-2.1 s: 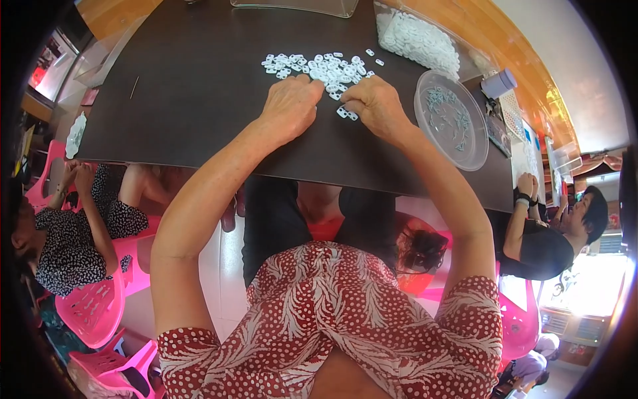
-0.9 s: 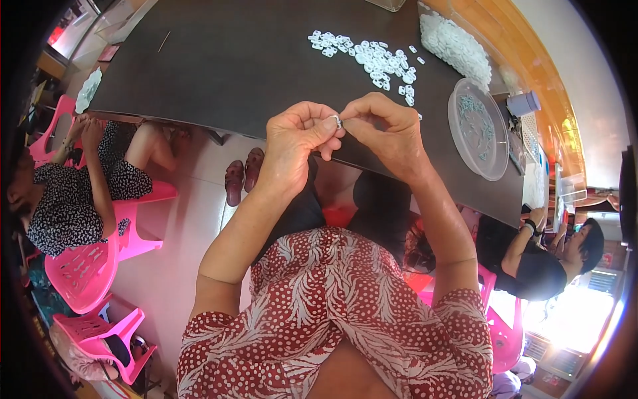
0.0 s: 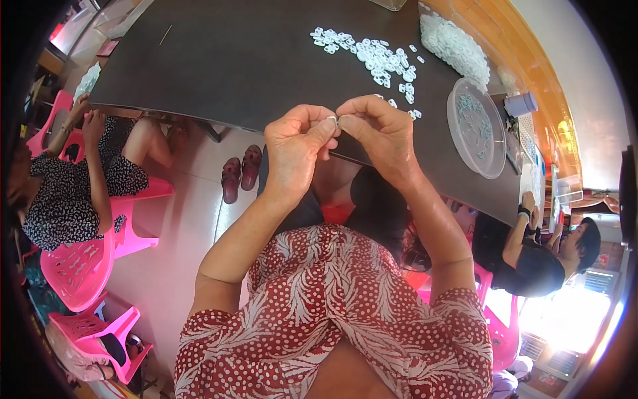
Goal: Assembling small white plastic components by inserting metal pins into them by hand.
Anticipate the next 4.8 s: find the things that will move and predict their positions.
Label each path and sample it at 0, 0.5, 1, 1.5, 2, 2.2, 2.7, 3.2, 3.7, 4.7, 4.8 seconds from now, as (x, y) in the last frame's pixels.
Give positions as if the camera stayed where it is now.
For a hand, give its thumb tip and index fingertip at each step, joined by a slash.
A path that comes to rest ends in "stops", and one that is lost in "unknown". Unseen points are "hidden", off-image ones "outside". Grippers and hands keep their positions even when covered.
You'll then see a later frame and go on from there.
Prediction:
flat white two-hole plastic insert: (332, 120) (328, 122) (329, 103) (331, 105) (322, 98) (322, 98) (333, 95) (337, 85) (337, 91) (331, 111) (330, 113)
small metal pin: hidden hidden (338, 105) (339, 107) (330, 98) (329, 98) (341, 96) (344, 89) (345, 92) (339, 111) (338, 112)
white oval plastic housing: hidden hidden hidden (342, 97) (338, 107) (341, 106) (343, 111) (349, 114) (347, 106) stops
left hand: (332, 120)/(336, 117) (330, 122)/(332, 120) (329, 104)/(332, 103) (329, 104)/(333, 103) (322, 99)/(323, 95) (320, 98)/(321, 95) (334, 99)/(332, 97) (335, 89)/(332, 88) (336, 91)/(337, 88) (333, 113)/(333, 105) (333, 114)/(332, 106)
right hand: (345, 120)/(343, 115) (342, 122)/(341, 125) (361, 91)/(358, 99) (383, 70)/(372, 60) (346, 112)/(344, 100) (346, 112)/(346, 100) (344, 117)/(346, 105) (351, 119)/(351, 105) (351, 108)/(350, 99) stops

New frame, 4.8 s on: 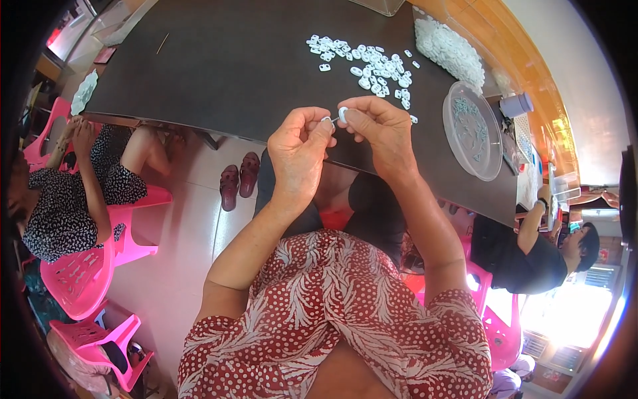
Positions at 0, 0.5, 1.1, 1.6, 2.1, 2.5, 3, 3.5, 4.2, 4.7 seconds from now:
flat white two-hole plastic insert: (327, 121) (326, 122) (328, 128) (330, 134) (328, 139) (326, 143) stops
white oval plastic housing: (343, 115) (337, 118) (328, 121) (329, 124) (326, 129) (324, 132) stops
left hand: (330, 122)/(329, 114) (330, 124)/(328, 118) (326, 125)/(325, 109) (320, 127)/(324, 113) (317, 135)/(317, 117) (320, 138)/(318, 118) (316, 140)/(314, 119) (320, 142)/(320, 125) (314, 141)/(314, 124) (317, 142)/(320, 123)
right hand: (348, 113)/(343, 106) (345, 120)/(341, 110) (339, 128)/(334, 117) (332, 143)/(334, 117) (333, 146)/(335, 122) (338, 138)/(335, 125) (340, 132)/(338, 123) (340, 133)/(337, 126) (330, 147)/(329, 133) (328, 153)/(332, 133)

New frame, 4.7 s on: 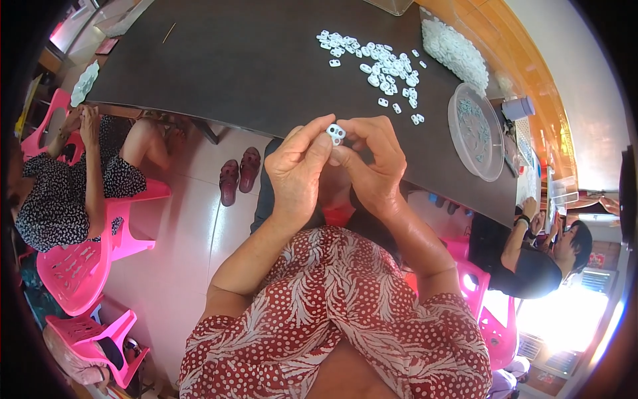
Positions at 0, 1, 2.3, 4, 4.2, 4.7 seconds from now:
flat white two-hole plastic insert: (336, 141) (330, 148) (325, 147) (319, 153) (319, 153) hidden
white oval plastic housing: (336, 131) (330, 139) (324, 136) (320, 145) (320, 145) (323, 141)
left hand: (327, 138)/(331, 119) (322, 145)/(325, 126) (317, 144)/(321, 125) (308, 150)/(315, 136) (309, 149)/(316, 139) (310, 141)/(315, 136)
right hand: (338, 149)/(343, 129) (332, 156)/(335, 132) (333, 145)/(332, 133) (320, 155)/(326, 141) (320, 153)/(327, 139) (329, 145)/(330, 135)

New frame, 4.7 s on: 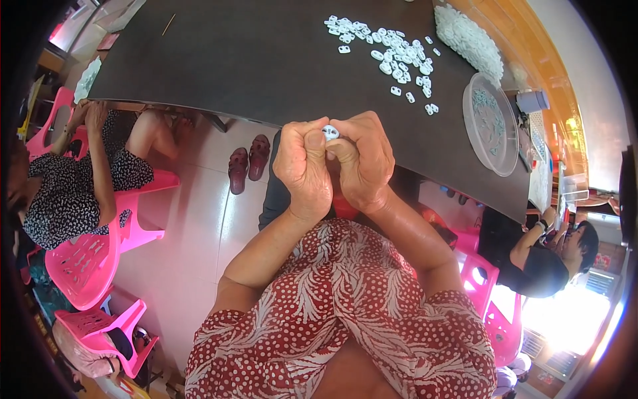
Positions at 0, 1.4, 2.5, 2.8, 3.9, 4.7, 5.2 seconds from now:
flat white two-hole plastic insert: (396, 91) (396, 91) (365, 102) (346, 94) stops
left hand: (316, 132)/(322, 127) (379, 84)/(385, 79) (367, 105)/(369, 102) (347, 96)/(350, 94) stops
right hand: (336, 136)/(337, 126) (520, 37)/(526, 31) (387, 100)/(385, 98) (452, 85)/(452, 84) (473, 108)/(474, 110) (408, 75)/(409, 72) (403, 98)/(407, 95)

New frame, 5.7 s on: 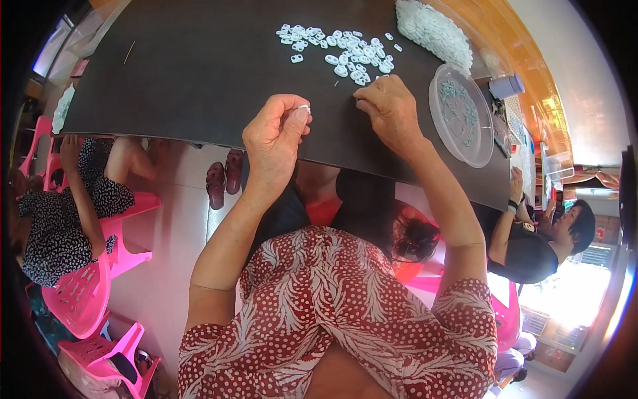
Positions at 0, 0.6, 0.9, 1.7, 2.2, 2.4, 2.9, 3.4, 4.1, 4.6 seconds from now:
flat white two-hole plastic insert: (304, 106) (302, 105) (209, 54) (189, 36) (190, 43) (214, 67) (299, 120) (311, 129) (314, 131) (312, 134)
small metal pin: (210, 52) (210, 52) (210, 52) (210, 52) (241, 74) (257, 86) (303, 124) (317, 135) hidden hidden
right hand: (363, 102)/(361, 96) (359, 93)/(358, 88) (352, 86)/(350, 82) (234, 40)/(227, 36) (231, 43)/(227, 43) (246, 63)/(247, 58) (317, 121)/(316, 109) (324, 131)/(326, 118) (331, 134)/(330, 122) (327, 136)/(328, 122)

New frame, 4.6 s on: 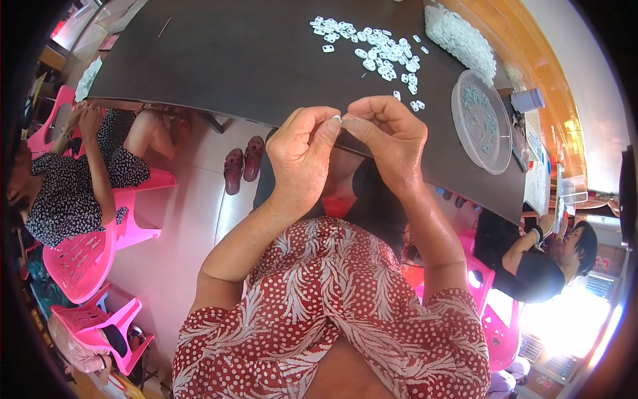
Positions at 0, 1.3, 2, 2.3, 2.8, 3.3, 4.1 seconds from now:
flat white two-hole plastic insert: (337, 119) (331, 117) (333, 108) (332, 95) (332, 96) (336, 96) (328, 111)
small metal pin: hidden hidden (343, 107) (342, 92) (339, 91) (338, 98) (335, 110)
white oval plastic housing: hidden hidden hidden hidden (356, 55) (348, 95) (343, 104)
left hand: (335, 124)/(334, 118) (329, 118)/(333, 112) (330, 109)/(335, 102) (331, 96)/(336, 86) (331, 96)/(334, 88) (333, 95)/(338, 89) (326, 114)/(328, 102)
right hand: (351, 121)/(353, 108) (346, 118)/(343, 117) (366, 103)/(361, 100) (377, 53)/(376, 46) (360, 57)/(358, 49) (353, 83)/(348, 97) (353, 101)/(344, 93)

